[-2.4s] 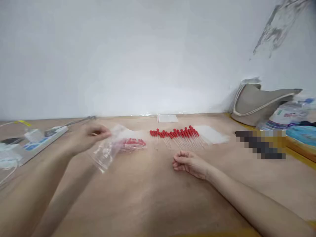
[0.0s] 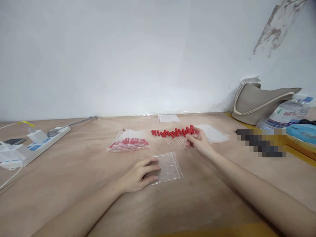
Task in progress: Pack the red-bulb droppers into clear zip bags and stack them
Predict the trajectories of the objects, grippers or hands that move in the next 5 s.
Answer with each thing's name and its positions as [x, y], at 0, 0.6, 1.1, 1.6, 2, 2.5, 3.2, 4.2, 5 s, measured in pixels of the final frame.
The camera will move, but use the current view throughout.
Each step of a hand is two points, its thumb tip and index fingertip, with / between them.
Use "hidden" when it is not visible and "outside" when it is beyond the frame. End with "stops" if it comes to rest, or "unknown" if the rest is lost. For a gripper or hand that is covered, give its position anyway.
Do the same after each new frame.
red-bulb dropper: [192, 137] [187, 149] [175, 162] [168, 165] [169, 170] [168, 170] [168, 170] [169, 173] [170, 173]
red-bulb dropper: hidden hidden hidden hidden hidden [163, 139] [172, 136] [186, 156] [170, 169]
left hand: [156, 178]/[162, 169] [156, 178]/[163, 170] [158, 177]/[162, 159] [161, 175]/[165, 158] [153, 182]/[159, 166] [154, 181]/[160, 169] [154, 181]/[160, 169] [154, 181]/[159, 168] [154, 181]/[160, 165]
right hand: [185, 134]/[190, 128] [184, 147]/[192, 139] [181, 164]/[184, 159] [176, 168]/[175, 164] [181, 168]/[174, 169] [164, 138]/[164, 136] [171, 135]/[172, 126] [191, 151]/[192, 147] [182, 164]/[179, 163]

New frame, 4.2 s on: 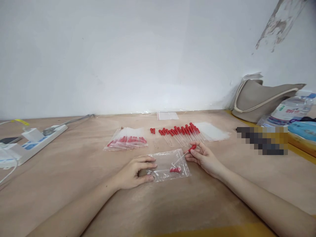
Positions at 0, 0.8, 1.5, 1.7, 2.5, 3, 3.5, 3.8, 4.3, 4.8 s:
red-bulb dropper: [185, 155] [169, 168] [169, 168] [169, 167] [169, 168] [169, 167] [169, 167] [169, 168] hidden hidden
red-bulb dropper: [156, 136] [156, 136] [156, 136] [156, 136] [165, 134] [187, 148] [170, 162] [168, 164] hidden hidden
red-bulb dropper: [153, 136] [153, 136] [153, 136] [153, 136] [153, 136] [153, 136] [153, 136] [153, 136] [153, 137] [182, 135]
left hand: [153, 179]/[158, 167] [153, 180]/[159, 163] [153, 180]/[159, 163] [153, 179]/[160, 167] [154, 179]/[161, 167] [154, 178]/[159, 159] [154, 178]/[159, 158] [153, 179]/[159, 163] [154, 180]/[160, 164] unknown
right hand: [191, 150]/[191, 145] [181, 163]/[178, 162] [184, 155]/[183, 153] [177, 142]/[175, 142] [164, 133]/[165, 128] [188, 144]/[194, 142] [180, 160]/[179, 158] [184, 157]/[181, 157] [153, 136]/[154, 130] [183, 130]/[185, 120]

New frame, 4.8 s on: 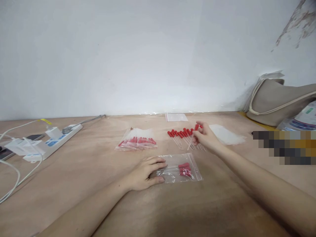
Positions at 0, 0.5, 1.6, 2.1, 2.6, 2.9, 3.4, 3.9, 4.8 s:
red-bulb dropper: [193, 137] [200, 152] [175, 161] hidden hidden hidden hidden hidden hidden
red-bulb dropper: [173, 139] [173, 139] [173, 139] [173, 139] [171, 140] [185, 129] [202, 148] [204, 148] [187, 155]
right hand: [193, 132]/[195, 122] [202, 148]/[208, 147] [191, 147]/[189, 147] [170, 139]/[173, 135] [169, 138]/[170, 137] [182, 125]/[183, 126] [199, 145]/[208, 139] [202, 145]/[211, 139] [192, 156]/[191, 151]

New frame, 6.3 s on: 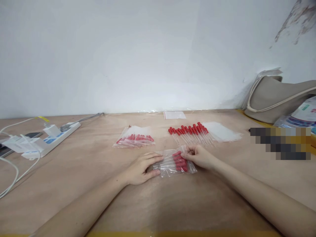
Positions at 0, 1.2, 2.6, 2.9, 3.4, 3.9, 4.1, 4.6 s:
clear zip bag: [174, 161] [154, 135] stops
clear zip bag: hidden hidden [169, 157] [157, 170] [159, 165] [167, 165] stops
red-bulb dropper: hidden hidden hidden hidden [173, 136] [194, 139] [196, 147] [187, 148]
left hand: [160, 172]/[167, 158] [140, 142]/[144, 139] [158, 149]/[158, 143] [154, 162]/[158, 143] [164, 180]/[168, 163] [171, 177]/[176, 165] [163, 171]/[169, 160] [163, 176]/[167, 160]
right hand: [180, 155]/[185, 157] [175, 140]/[176, 142] [174, 151]/[173, 149] [173, 151]/[174, 154] [171, 136]/[172, 135] [188, 136]/[190, 130] [192, 145]/[200, 133] [189, 145]/[193, 140]

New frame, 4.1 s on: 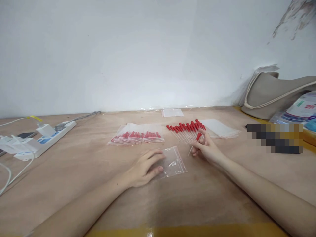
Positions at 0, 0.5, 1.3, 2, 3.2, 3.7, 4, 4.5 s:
clear zip bag: [168, 163] [167, 163] [168, 163] [170, 160] [172, 158] stops
red-bulb dropper: [195, 144] [185, 146] [174, 161] [175, 158] [175, 162] [176, 165] stops
red-bulb dropper: hidden hidden hidden hidden [172, 133] [172, 133] [172, 133] [197, 131]
left hand: [161, 169]/[168, 158] [161, 174]/[165, 158] [163, 173]/[169, 157] [162, 175]/[167, 160] [160, 170]/[167, 159] [160, 169]/[159, 167] [160, 171]/[167, 166] [161, 172]/[167, 159]
right hand: [190, 143]/[198, 130] [187, 143]/[191, 138] [178, 163]/[175, 162] [181, 158]/[181, 159] [188, 160]/[186, 160] [186, 142]/[184, 141] [169, 132]/[170, 131] [196, 128]/[198, 116]

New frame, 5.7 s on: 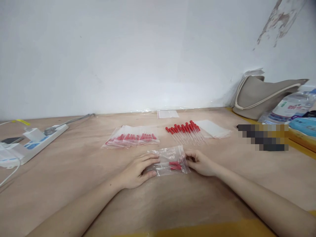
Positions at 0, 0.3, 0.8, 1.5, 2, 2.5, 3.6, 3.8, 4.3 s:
red-bulb dropper: [170, 134] [170, 134] [170, 133] [180, 152] [168, 159] [167, 159] [168, 160] [169, 161] hidden
red-bulb dropper: hidden hidden hidden [174, 135] [174, 135] [174, 135] [188, 147] [188, 147] [172, 157]
right hand: [183, 163]/[180, 165] [181, 142]/[181, 142] [172, 136]/[169, 128] [186, 149]/[190, 146] [180, 158]/[175, 160] [173, 135]/[172, 134] [189, 143]/[195, 140] [190, 143]/[194, 140] [180, 151]/[182, 145]

